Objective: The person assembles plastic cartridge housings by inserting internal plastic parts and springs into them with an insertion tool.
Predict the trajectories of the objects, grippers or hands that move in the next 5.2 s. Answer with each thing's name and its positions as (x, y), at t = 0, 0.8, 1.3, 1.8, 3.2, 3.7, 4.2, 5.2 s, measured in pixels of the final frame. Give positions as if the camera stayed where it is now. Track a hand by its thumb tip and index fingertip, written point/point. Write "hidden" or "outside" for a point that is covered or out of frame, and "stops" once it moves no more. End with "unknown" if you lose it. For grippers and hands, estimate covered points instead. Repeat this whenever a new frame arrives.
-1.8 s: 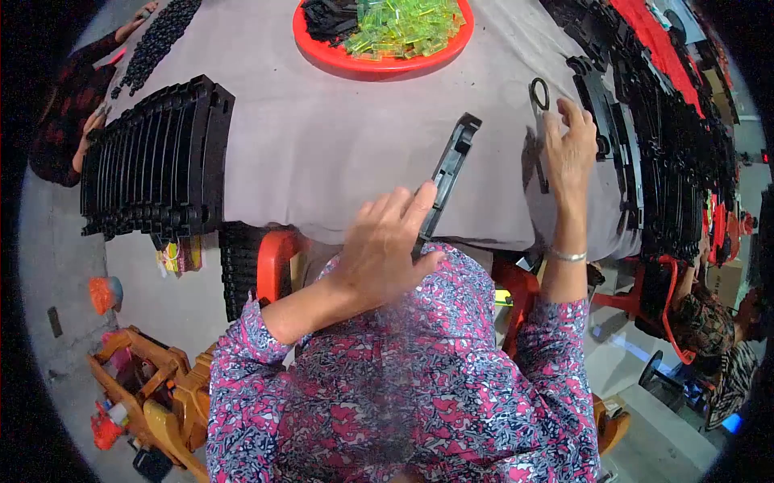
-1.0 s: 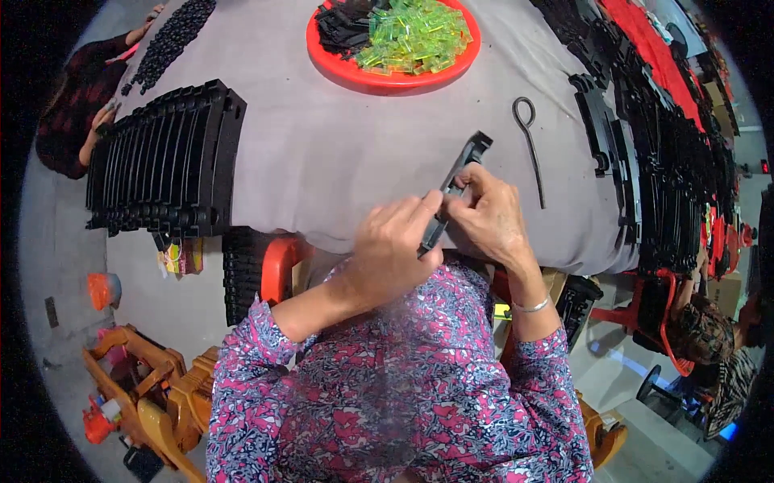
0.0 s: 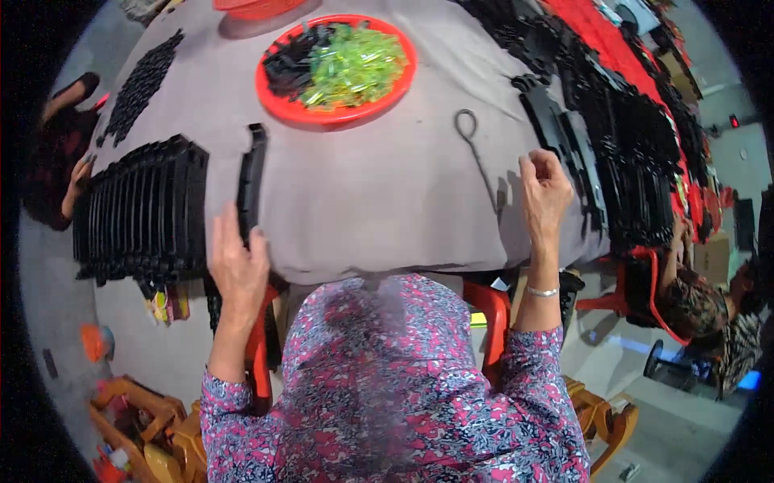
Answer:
long black plastic housing: (252, 184) (236, 172) (232, 184) stops
long black plastic housing: (543, 126) (541, 130) (446, 160) (383, 222) (377, 210) (377, 214) (387, 213) (392, 218)
small translucent green plastic tube: hidden hidden hidden hidden hidden hidden (399, 92) (436, 213)
left hand: (250, 231)/(231, 201) (236, 222)/(220, 191) (357, 244)/(348, 194) (354, 223)/(366, 194) (357, 232)/(370, 194) (367, 225)/(373, 197) (377, 226)/(381, 197) (388, 232)/(390, 203)
right hand: (524, 160)/(529, 157) (541, 160)/(551, 165) (472, 210)/(469, 211) (446, 231)/(457, 229) (411, 212)/(406, 180) (401, 103)/(398, 84) (402, 96)/(389, 84) (452, 223)/(433, 197)

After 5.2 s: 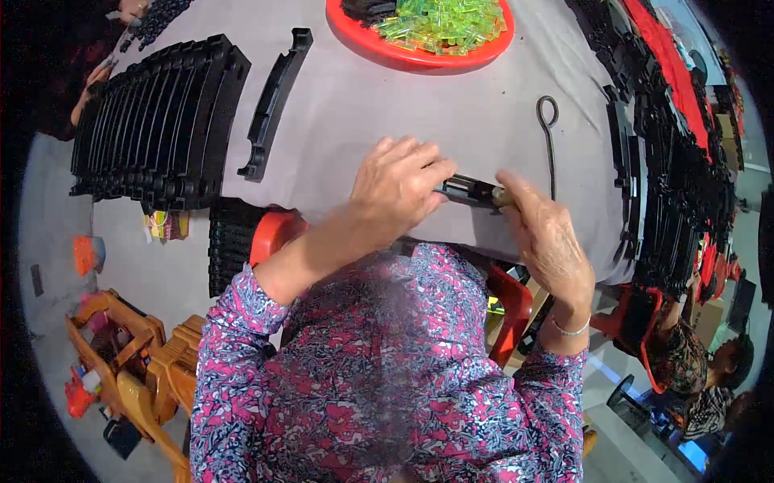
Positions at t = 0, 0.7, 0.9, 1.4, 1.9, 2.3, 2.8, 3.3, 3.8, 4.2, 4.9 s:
small translucent green plastic tube: (498, 193) (470, 187) (464, 184) (459, 183) (463, 188) (461, 188) (457, 188) (460, 187) (463, 187) (460, 185) (468, 187)
right hand: (510, 209)/(501, 176) (494, 205)/(487, 182) (488, 197)/(479, 177) (479, 187)/(471, 166) (517, 182)/(522, 176) (477, 215)/(487, 196) (466, 213)/(473, 192) (456, 212)/(455, 188) (510, 200)/(513, 187) (540, 168)/(542, 160) (398, 9)/(394, 3)

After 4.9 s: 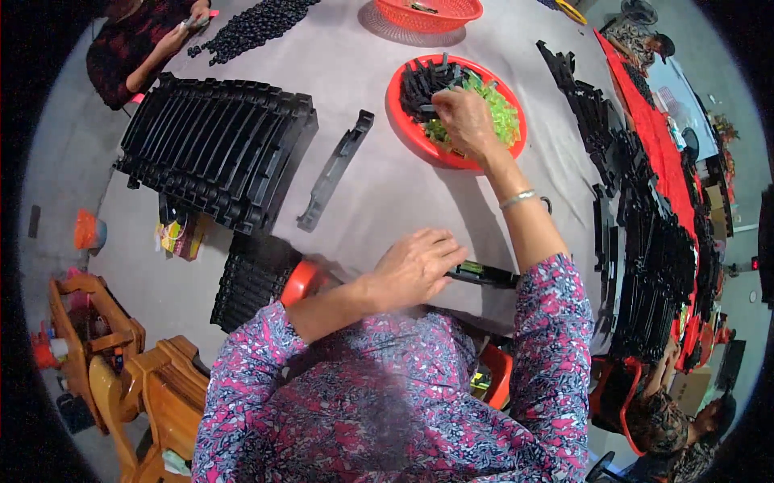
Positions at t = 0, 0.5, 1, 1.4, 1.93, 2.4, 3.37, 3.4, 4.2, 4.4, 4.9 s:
small black plastic insert: hidden hidden hidden (425, 80) (462, 79) (451, 217) (495, 262) (498, 263) (472, 277) stops
left hand: (442, 280)/(463, 254) (443, 282)/(461, 256) (443, 281)/(461, 256) (443, 280)/(460, 256) (444, 279)/(459, 253) (443, 225)/(445, 197) (449, 269)/(466, 245) (448, 270)/(465, 247) (446, 288)/(458, 267) (446, 287)/(459, 265) (440, 285)/(457, 258)
right hand: (437, 109)/(434, 102) (436, 111)/(429, 107) (427, 110)/(425, 103) (434, 80)/(436, 79) (460, 84)/(464, 86) (465, 225)/(468, 220) (506, 262)/(504, 262) (510, 263)/(508, 264) (490, 279)/(491, 278) stops

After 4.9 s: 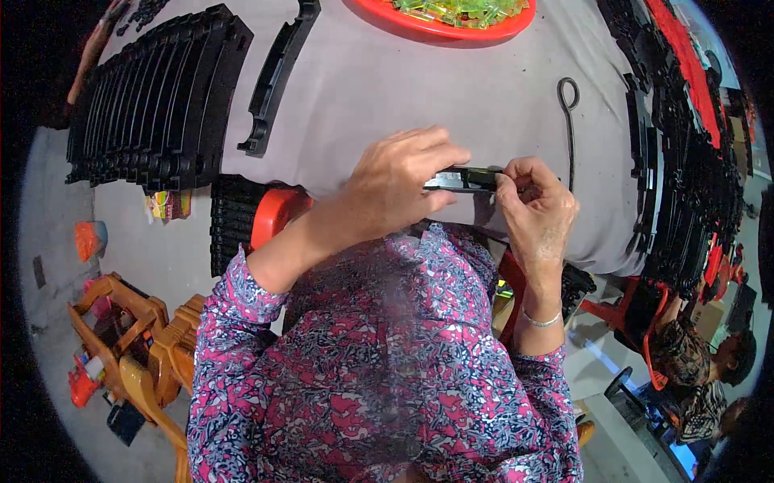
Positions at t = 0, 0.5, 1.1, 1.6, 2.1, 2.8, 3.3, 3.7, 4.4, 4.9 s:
metal rod tool with loop handle: (571, 133) (571, 133) (571, 133) (571, 133) (571, 133) (571, 133) (571, 133) (564, 133) (588, 157) (569, 171)
left hand: (444, 193)/(462, 157) (442, 193)/(461, 162) (440, 190)/(469, 182) (440, 191)/(462, 183) (436, 190)/(466, 178) (439, 195)/(454, 181) (437, 199)/(452, 183) (457, 198)/(476, 187) (462, 196)/(486, 183) (465, 201)/(485, 181)
right hand: (504, 179)/(509, 176) (507, 179)/(513, 170) (508, 177)/(513, 166) (509, 178)/(513, 166) (476, 200)/(480, 185) (476, 197)/(474, 183) (507, 189)/(511, 170) (567, 129)/(578, 125) (642, 139)/(593, 161) (616, 152)/(572, 182)

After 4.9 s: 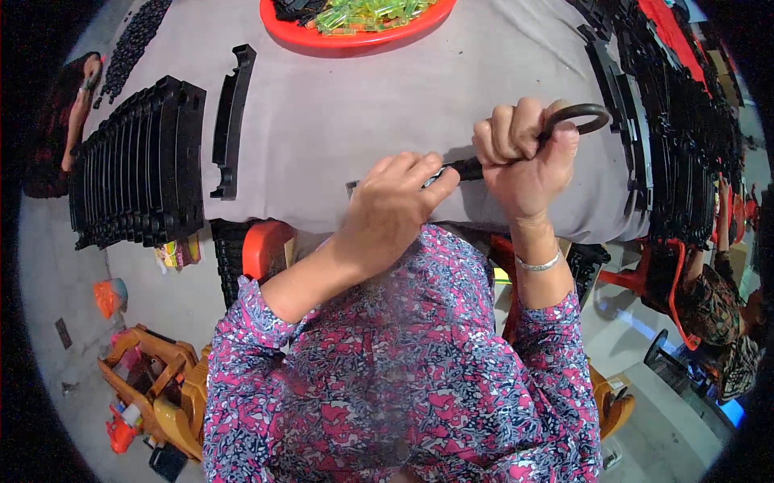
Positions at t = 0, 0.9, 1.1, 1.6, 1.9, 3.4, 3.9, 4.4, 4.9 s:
long black plastic housing: (440, 176) (446, 174) (443, 175) (442, 173) (440, 172) (448, 171) (427, 167) stops
metal rod tool with loop handle: (520, 141) (533, 141) (530, 143) (530, 145) (532, 144) (543, 138) (467, 226) (560, 149) (500, 105)
small black plastic insert: hidden hidden hidden hidden hidden (444, 171) (426, 169) (427, 168) hidden
left hand: (431, 198)/(448, 173) (433, 198)/(453, 175) (433, 198)/(451, 175) (428, 193)/(448, 174) (427, 189)/(446, 171) (402, 192)/(426, 152) (407, 121)/(440, 94) (434, 202)/(424, 150) (423, 215)/(448, 185)
right hand: (567, 106)/(528, 152) (590, 115)/(545, 151) (598, 113)/(549, 149) (594, 117)/(544, 151) (582, 115)/(539, 147) (534, 110)/(517, 129) (452, 200)/(437, 205) (634, 110)/(591, 145) (546, 54)/(515, 95)

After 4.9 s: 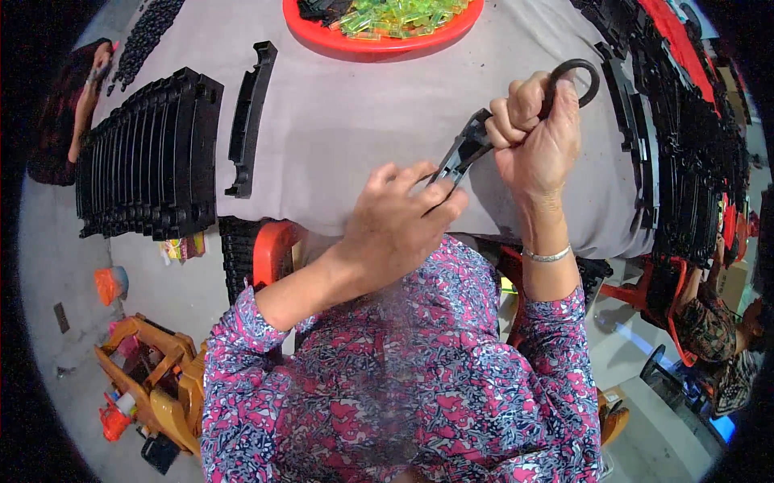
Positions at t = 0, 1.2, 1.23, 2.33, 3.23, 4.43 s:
long black plastic housing: (446, 176) (444, 178) (444, 178) (447, 181) (276, 123) (268, 101)
long black plastic housing: hidden hidden hidden (671, 178) (671, 178) (655, 156)
metal rod tool with loop handle: (520, 124) (507, 114) (508, 116) stops
small black plastic insert: hidden hidden hidden (446, 182) (278, 124) hidden
left hand: (436, 225)/(463, 197) (435, 224)/(452, 206) (435, 225)/(452, 207) (428, 218)/(430, 171) (288, 151)/(269, 118) (263, 137)/(242, 99)
right hand: (567, 76)/(535, 115) (536, 63)/(522, 107) (535, 62)/(522, 107) (510, 302)/(481, 278) outside/(242, 481) (637, 167)/(659, 164)

